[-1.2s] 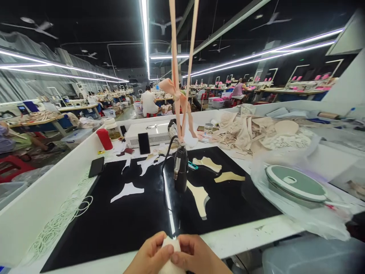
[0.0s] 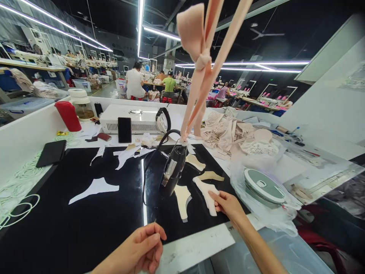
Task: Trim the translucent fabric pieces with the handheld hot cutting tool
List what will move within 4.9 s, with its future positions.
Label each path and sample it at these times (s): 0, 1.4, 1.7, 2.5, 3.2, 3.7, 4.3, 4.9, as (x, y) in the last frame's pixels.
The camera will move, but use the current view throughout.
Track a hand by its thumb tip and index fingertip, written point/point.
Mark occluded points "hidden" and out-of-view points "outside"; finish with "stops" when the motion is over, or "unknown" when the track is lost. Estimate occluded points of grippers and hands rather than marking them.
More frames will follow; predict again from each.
translucent fabric piece: hidden hidden hidden (205, 171) outside (111, 273) (111, 271) outside
left hand: (162, 232)/(163, 241) (177, 227)/(179, 223) (182, 227)/(181, 217) (181, 225)/(179, 218) (145, 240)/(146, 239) (125, 238)/(122, 243) (120, 240)/(115, 245) (120, 256)/(119, 256)
right hand: (208, 191)/(218, 201) (188, 209)/(183, 212) (189, 206)/(187, 211) (216, 164)/(208, 164) (159, 233)/(154, 228) (147, 240)/(151, 244) (140, 243)/(140, 251) (149, 232)/(141, 245)

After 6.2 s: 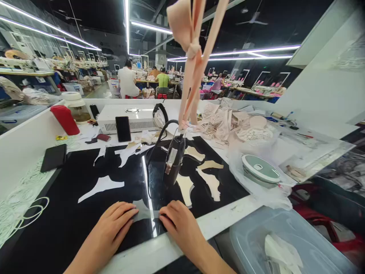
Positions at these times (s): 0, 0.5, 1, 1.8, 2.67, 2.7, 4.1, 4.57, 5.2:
translucent fabric piece: hidden hidden hidden (215, 174) (221, 168) (223, 165) (163, 232) (151, 236) (144, 258)
left hand: (131, 223)/(139, 212) (127, 226)/(134, 212) (132, 231)/(141, 218) (135, 234)/(146, 223) (218, 202)/(217, 191) (218, 202)/(216, 191) (155, 242)/(152, 245) (133, 239)/(128, 251) (127, 242)/(124, 250)
right hand: (162, 216)/(159, 217) (218, 192)/(215, 190) (217, 190)/(214, 195) (226, 170)/(223, 172) (231, 161)/(226, 163) (234, 159)/(229, 161) (172, 225)/(173, 233) (166, 225)/(170, 240) (162, 261)/(170, 268)

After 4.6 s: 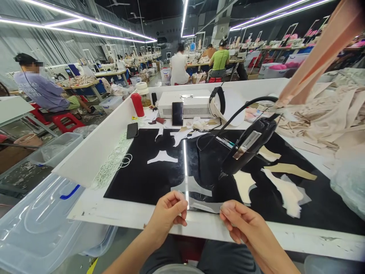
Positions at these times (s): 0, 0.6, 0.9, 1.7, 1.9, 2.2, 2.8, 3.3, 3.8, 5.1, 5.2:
translucent fabric piece: (204, 206) (197, 218) (190, 223) (194, 205) (198, 200) (196, 197) (192, 185) (192, 186) (191, 186) (191, 183) (192, 182)
left hand: (190, 201)/(183, 208) (184, 200)/(180, 205) (186, 215)/(180, 215) (192, 204)/(195, 199) (197, 200)/(193, 205) (194, 191)/(190, 196) (188, 182)/(189, 188) (187, 187)/(194, 185) (186, 185)/(190, 186) (190, 189)/(195, 184) (190, 189)/(194, 185)
right hand: (222, 204)/(222, 219) (216, 229)/(220, 239) (225, 204)/(216, 215) (198, 205)/(198, 212) (202, 195)/(201, 194) (201, 196)/(203, 201) (199, 188)/(195, 182) (200, 191)/(195, 182) (199, 190)/(195, 183) (198, 188)/(193, 180) (197, 188)/(193, 180)

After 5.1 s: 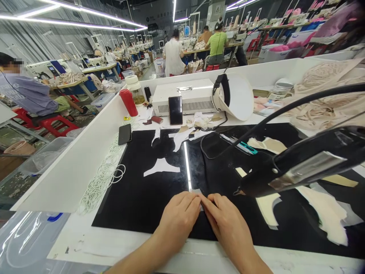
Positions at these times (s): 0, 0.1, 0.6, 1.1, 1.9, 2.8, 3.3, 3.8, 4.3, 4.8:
left hand: (197, 207)/(202, 199) (197, 207)/(201, 201) (197, 206)/(201, 200) (199, 210)/(202, 200) (194, 206)/(200, 200) (195, 206)/(197, 196) (198, 205)/(198, 192) (199, 205)/(197, 193) (202, 207)/(201, 193) (202, 208)/(201, 193)
right hand: (207, 206)/(199, 194) (206, 205)/(199, 193) (208, 205)/(201, 193) (208, 206)/(201, 193) (207, 205)/(202, 192) (206, 204)/(201, 192) (206, 204)/(201, 192) (206, 205)/(200, 191) (206, 205)/(201, 194) (223, 213)/(217, 200)

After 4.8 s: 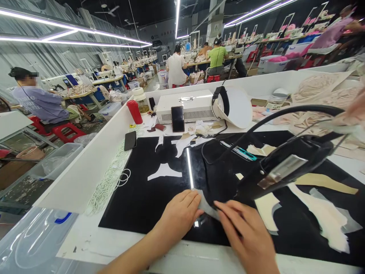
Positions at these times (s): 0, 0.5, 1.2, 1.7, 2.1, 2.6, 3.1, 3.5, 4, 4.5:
black handheld hot cutting tool: (283, 167) (278, 161) (230, 163) (234, 159) (228, 160) (225, 158) (237, 152) (279, 187) (281, 194) (283, 201)
left hand: (204, 212)/(203, 198) (207, 215)/(204, 200) (210, 219)/(205, 201) (206, 216)/(204, 200) (207, 216)/(204, 201) (206, 216)/(204, 202) (206, 214)/(204, 200) (205, 215)/(206, 203) stops
right hand: (223, 216)/(217, 204) (249, 176)/(259, 149) (214, 170)/(225, 157) (213, 166)/(224, 156) (210, 168)/(219, 156) (207, 166)/(217, 154) (208, 170)/(228, 152) (245, 195)/(255, 181) (245, 197)/(251, 187) (248, 204)/(254, 192)

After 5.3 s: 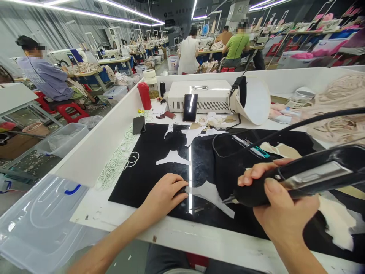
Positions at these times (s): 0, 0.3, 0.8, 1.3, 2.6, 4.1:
black handheld hot cutting tool: (302, 179) (254, 164) (234, 157) (224, 156) (306, 184) (251, 175)
left hand: (186, 195)/(188, 185) (189, 193)/(189, 187) (188, 190)/(189, 185) (185, 186)/(188, 183) (186, 200)/(194, 199) (197, 220)/(207, 191)
right hand: (262, 177)/(277, 165) (222, 169)/(234, 157) (205, 163)/(218, 152) (201, 160)/(211, 151) (265, 186)/(278, 171) (222, 178)/(232, 164)

